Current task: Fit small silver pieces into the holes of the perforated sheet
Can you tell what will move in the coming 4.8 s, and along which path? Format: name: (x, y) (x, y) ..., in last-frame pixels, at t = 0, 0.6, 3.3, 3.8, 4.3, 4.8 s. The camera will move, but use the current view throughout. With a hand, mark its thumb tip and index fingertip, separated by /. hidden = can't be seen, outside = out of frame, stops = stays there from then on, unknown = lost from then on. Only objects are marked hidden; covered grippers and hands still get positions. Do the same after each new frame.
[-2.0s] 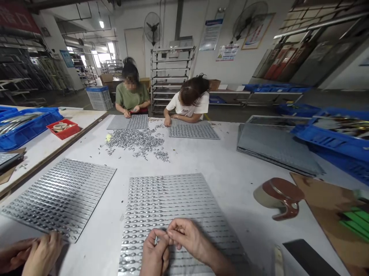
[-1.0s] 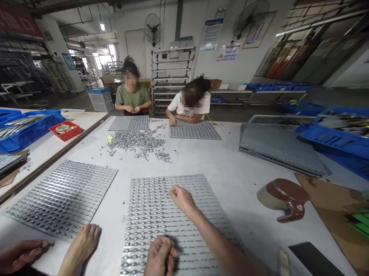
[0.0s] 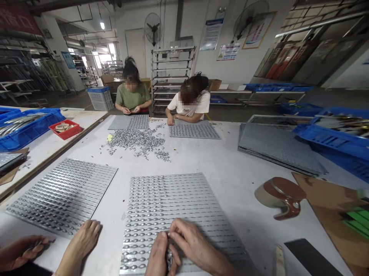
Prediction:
handful of small silver pieces: (169, 258) (169, 258) (168, 260) (168, 262) (168, 265) (168, 268)
left hand: (167, 233)/(176, 236) (168, 230)/(176, 241) (170, 237)/(172, 249) unknown
right hand: (173, 230)/(174, 237) (168, 199)/(164, 202) (170, 201)/(167, 201) (165, 177)/(163, 179) (165, 177)/(163, 179) (168, 257)/(166, 265)

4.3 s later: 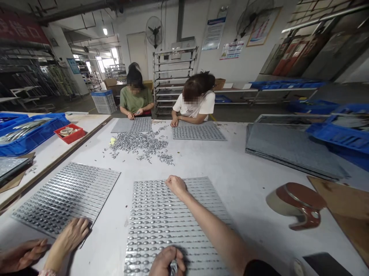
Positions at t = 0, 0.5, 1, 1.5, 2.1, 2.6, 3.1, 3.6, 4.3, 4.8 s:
right hand: (169, 181)/(167, 184) (174, 269)/outside (180, 262)/(176, 269) (183, 249)/(177, 255) (173, 209)/(173, 216) (173, 222)/(174, 230) (179, 261)/(178, 269) (180, 223)/(178, 229) (176, 215)/(175, 217) (179, 271)/outside

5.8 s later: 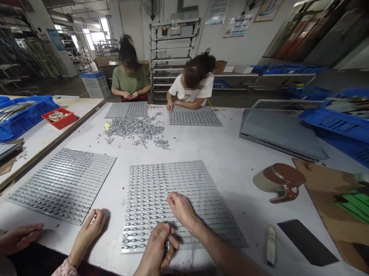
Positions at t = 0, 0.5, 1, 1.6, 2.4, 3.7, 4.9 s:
right hand: (170, 198)/(167, 202) (169, 235)/(169, 243) (173, 236)/(168, 240) (174, 218)/(171, 222) (171, 196)/(171, 201) (168, 193)/(167, 196) (167, 188)/(167, 191)

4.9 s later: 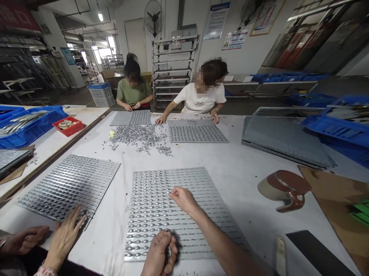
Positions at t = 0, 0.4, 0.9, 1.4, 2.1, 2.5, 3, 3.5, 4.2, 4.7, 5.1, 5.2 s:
handful of small silver pieces: hidden hidden hidden (172, 259) (171, 270) (167, 263) (169, 262) (170, 261) (167, 270) outside hidden hidden
right hand: (170, 195)/(170, 198) (169, 193)/(170, 197) (172, 253)/(171, 263) (178, 244)/(178, 250) (173, 213)/(172, 218) (175, 222)/(176, 228) (171, 243)/(173, 243) (181, 219)/(183, 223) (172, 239)/(176, 245) (177, 219)/(178, 226) (175, 217)/(175, 217) (175, 220)/(175, 221)

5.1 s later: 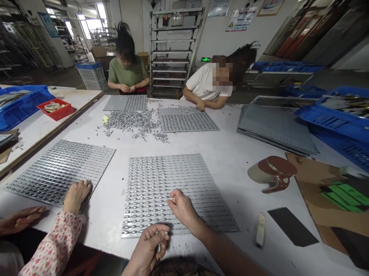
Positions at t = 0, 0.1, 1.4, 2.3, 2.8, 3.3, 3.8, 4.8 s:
right hand: (169, 200)/(170, 200) (169, 202)/(170, 202) (171, 206)/(172, 208) (168, 239)/(168, 247) (172, 228)/(172, 231) (172, 208)/(172, 210) (168, 237)/(167, 247) (174, 214)/(172, 219)

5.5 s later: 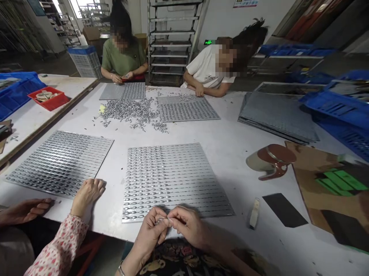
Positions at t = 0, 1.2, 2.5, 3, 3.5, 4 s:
handful of small silver pieces: (157, 223) hidden hidden (150, 219) (161, 230) (148, 222)
left hand: (169, 216)/(165, 219) (160, 211)/(160, 212) (155, 207)/(156, 212) (159, 213)/(157, 213) (165, 212)/(166, 225) (149, 204)/(151, 210)
right hand: (170, 219)/(169, 223) (172, 203)/(172, 209) (174, 208)/(173, 212) (174, 206)/(172, 211) (170, 217)/(172, 219) (174, 213)/(174, 219)

